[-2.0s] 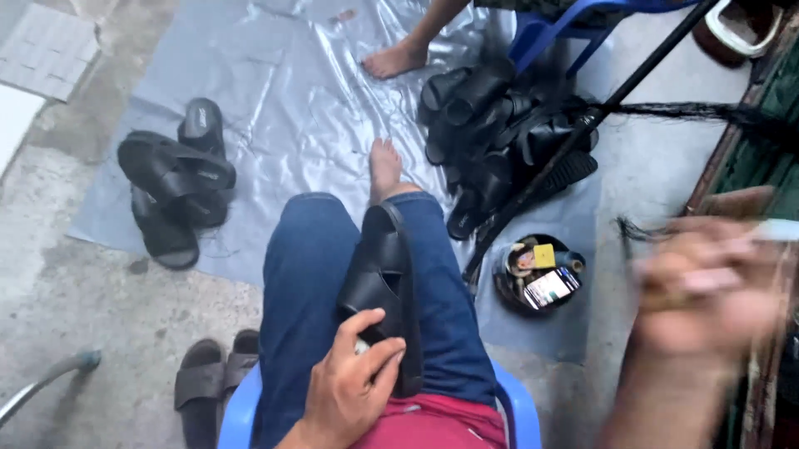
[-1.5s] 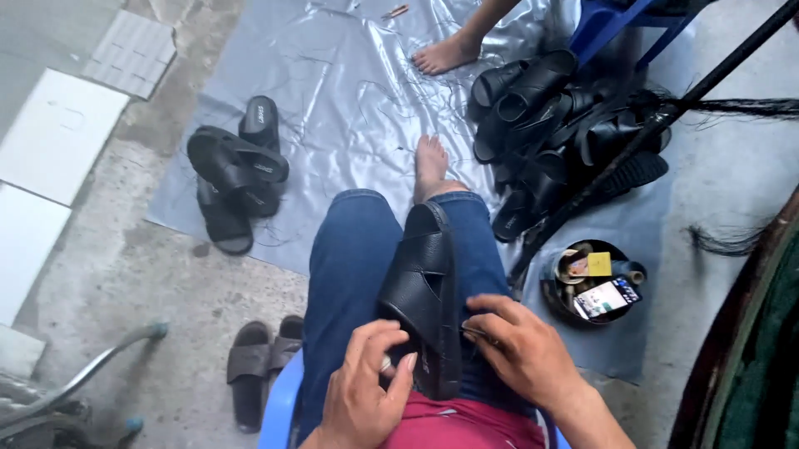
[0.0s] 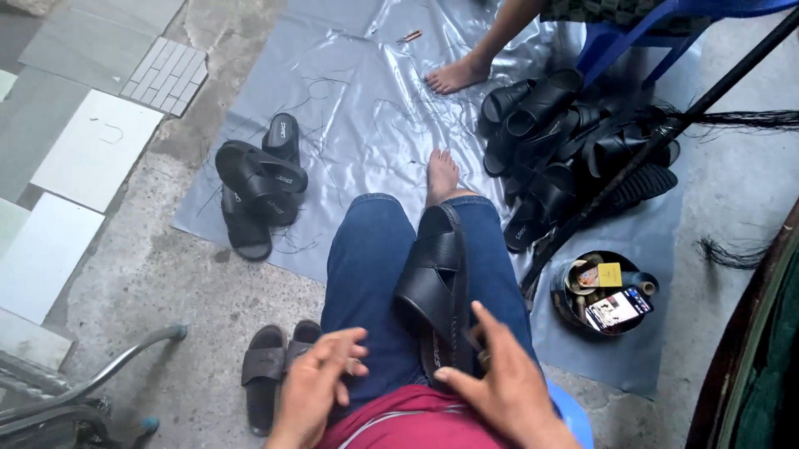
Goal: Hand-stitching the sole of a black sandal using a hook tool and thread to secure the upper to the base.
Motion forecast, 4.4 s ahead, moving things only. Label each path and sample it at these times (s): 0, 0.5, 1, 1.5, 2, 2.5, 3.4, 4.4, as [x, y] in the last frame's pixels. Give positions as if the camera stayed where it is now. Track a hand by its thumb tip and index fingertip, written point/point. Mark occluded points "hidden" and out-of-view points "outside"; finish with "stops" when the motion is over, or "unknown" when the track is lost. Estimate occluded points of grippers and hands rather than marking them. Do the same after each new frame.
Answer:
black cross-strap sandal: [437, 293] [469, 303] [459, 302] [434, 296] [434, 290] [433, 287] [434, 283] [431, 277]
stitching hook tool: [482, 357] [518, 376] [509, 366] [475, 362] [475, 321] [462, 310] hidden hidden
black stitching thread: [348, 360] [405, 354] [396, 362] hidden hidden hidden hidden hidden
left hand: [352, 344]/[368, 340] [444, 400]/[423, 324] [440, 391]/[421, 322] [314, 350]/[304, 338] [440, 340]/[429, 335] [436, 332]/[431, 342] [446, 337]/[441, 348] [452, 329]/[447, 336]
right hand: [444, 372]/[479, 304] [490, 379]/[486, 333] [484, 370]/[475, 335] [439, 381]/[468, 319] [491, 341]/[465, 313] [484, 318]/[454, 305] [476, 329]/[456, 309] [464, 316]/[459, 306]

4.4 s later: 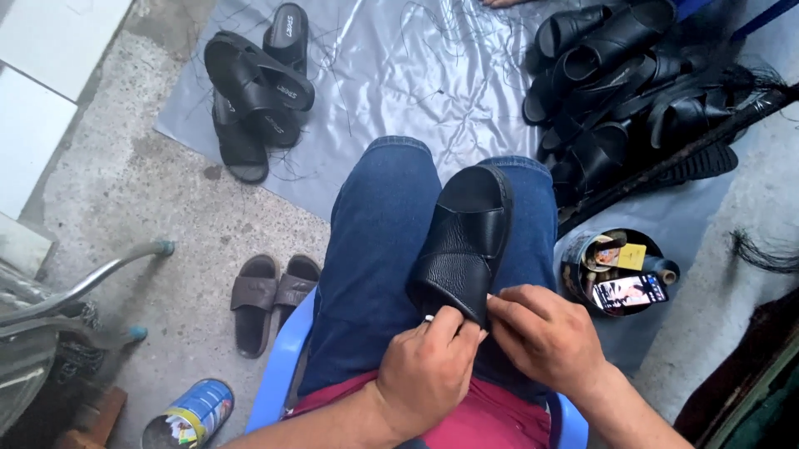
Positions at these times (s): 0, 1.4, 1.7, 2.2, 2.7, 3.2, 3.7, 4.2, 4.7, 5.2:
black cross-strap sandal: [462, 259] [477, 284] [472, 267] [462, 273] [459, 269] [456, 272] [463, 270] [465, 262] [463, 265] [460, 277]
stitching hook tool: hidden hidden hidden [492, 313] [487, 310] [505, 323] [524, 339] [519, 330] [525, 343] [533, 338]
left hand: [481, 332]/[472, 337] [484, 286]/[506, 298] [453, 305]/[484, 306] [392, 371]/[399, 373] [435, 312]/[418, 304] [426, 328]/[449, 291] [493, 340]/[501, 324] [473, 345]/[480, 336] [473, 347]/[483, 338] [467, 352]/[471, 342]
right hand: [494, 313]/[490, 301] [514, 318]/[505, 312] [507, 324]/[499, 314] [496, 326]/[483, 305] [489, 325]/[478, 308] [547, 338]/[508, 294] [546, 372]/[515, 314] [515, 337]/[518, 335] [493, 349]/[492, 352] outside

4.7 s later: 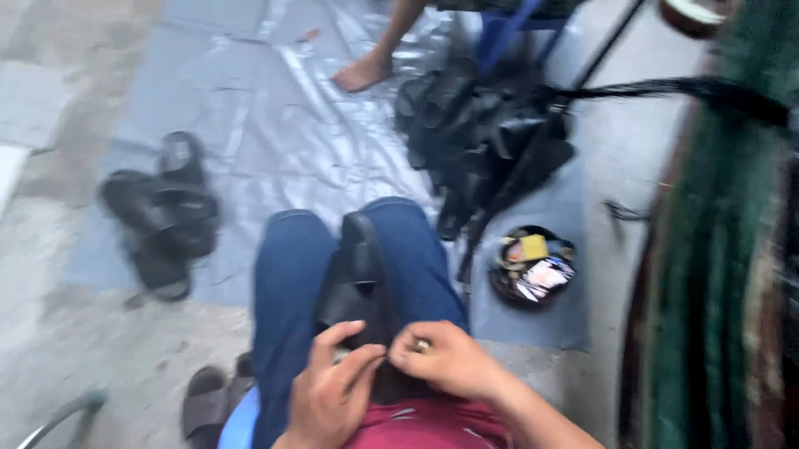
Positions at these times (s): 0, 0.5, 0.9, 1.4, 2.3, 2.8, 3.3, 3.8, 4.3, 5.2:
stitching hook tool: [421, 344] [423, 337] [426, 331] [427, 317] [429, 324] [376, 316] [387, 334] [378, 329] [379, 328] [382, 322]
left hand: [375, 363]/[380, 351] [366, 367]/[368, 357] [342, 367]/[340, 351] [259, 411]/[281, 383] [291, 387]/[315, 383] [340, 381]/[334, 353] [365, 352]/[363, 355] [361, 350]/[361, 354] [365, 351]/[362, 355] [363, 360]/[362, 361]
right hand: [396, 359]/[398, 363] [634, 233]/[632, 209] [401, 333]/[404, 329] [401, 321]/[406, 325] [400, 328]/[399, 327] [356, 329]/[362, 320] [408, 347]/[377, 329] [403, 337]/[369, 321] [405, 338]/[372, 323] [385, 334]/[387, 327]

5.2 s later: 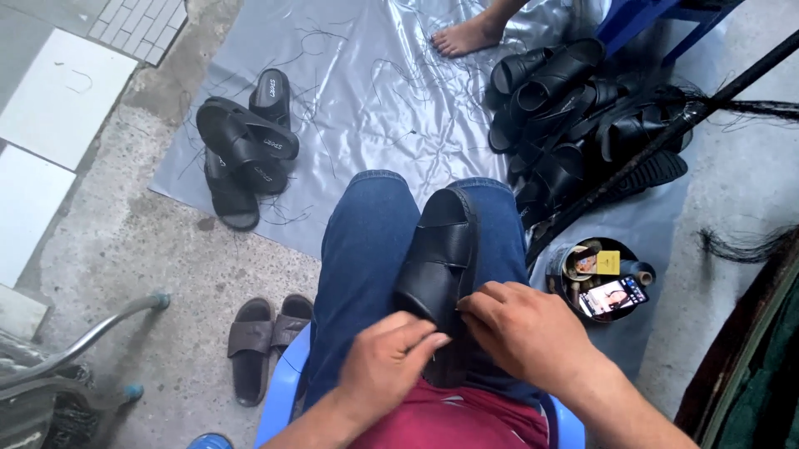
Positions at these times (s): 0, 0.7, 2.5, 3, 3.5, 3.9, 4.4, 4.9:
stitching hook tool: [464, 306] [467, 314] hidden [495, 313] [504, 325] [503, 324] [480, 331] [474, 315]
left hand: [441, 340]/[439, 340] [414, 323]/[408, 317] [452, 349]/[459, 340] [414, 353]/[415, 332] [397, 339]/[410, 340] [421, 341]/[422, 354] [286, 331]/[277, 322] [442, 336]/[434, 318]
right hand: [467, 318]/[469, 312] [466, 323]/[456, 312] [787, 285]/[776, 302] [483, 319]/[485, 308] [478, 322]/[478, 316] [475, 317]/[473, 313] [488, 362]/[474, 328] [499, 329]/[467, 309]

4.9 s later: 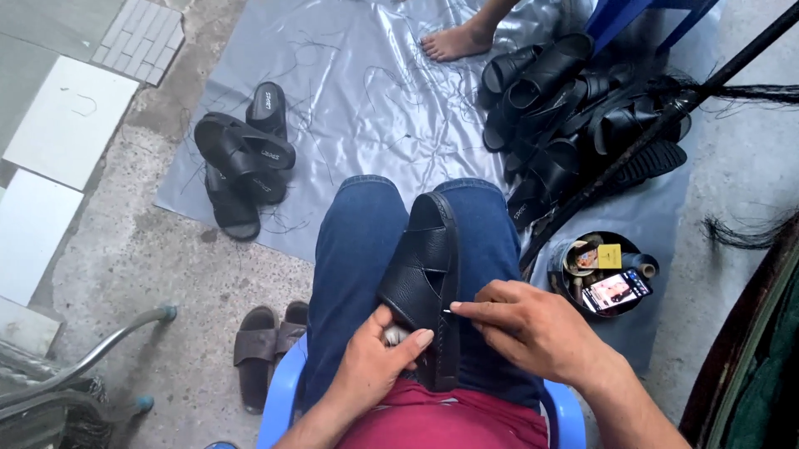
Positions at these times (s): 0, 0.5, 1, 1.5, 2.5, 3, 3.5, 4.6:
black cross-strap sandal: [424, 286] [423, 283] [426, 281] [421, 279] [428, 275] [428, 272] [428, 266] [545, 265]
stitching hook tool: [458, 313] [454, 311] [454, 309] hidden hidden [506, 300] [502, 297] hidden
left hand: [429, 336]/[422, 318] [427, 329]/[429, 326] [433, 335]/[430, 346] [441, 340]/[420, 365] [453, 349]/[447, 341] [454, 365]/[457, 326] [467, 348]/[449, 306] [528, 332]/[569, 315]
right hand: [484, 326]/[451, 308] [482, 322]/[447, 304] [480, 330]/[450, 302] [471, 330]/[446, 305] [476, 310]/[461, 300] [485, 301]/[481, 292] [484, 297]/[479, 286] [560, 323]/[552, 322]

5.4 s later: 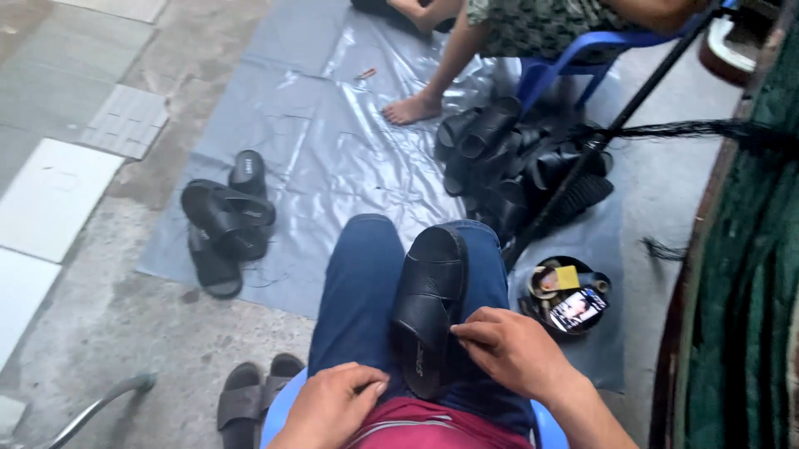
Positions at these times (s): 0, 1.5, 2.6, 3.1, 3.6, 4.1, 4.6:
black cross-strap sandal: [429, 308] [413, 293] [411, 293] [408, 295] [404, 299] [407, 301] [407, 294]
stitching hook tool: [459, 334] [438, 315] [458, 319] [462, 319] [465, 318] stops
black stitching thread: hidden hidden hidden hidden hidden [278, 375] [433, 315]
left hand: [383, 384]/[391, 379] [403, 339]/[399, 337] [422, 340]/[425, 334] [416, 342]/[418, 335] [390, 348]/[385, 324] [255, 357]/[264, 370] [398, 338]/[399, 356]
right hand: [464, 340]/[452, 330] [445, 327]/[432, 312] [445, 325]/[453, 333] [558, 311]/[562, 318] [480, 325]/[473, 308] [445, 314]/[447, 314] [442, 311]/[439, 309]

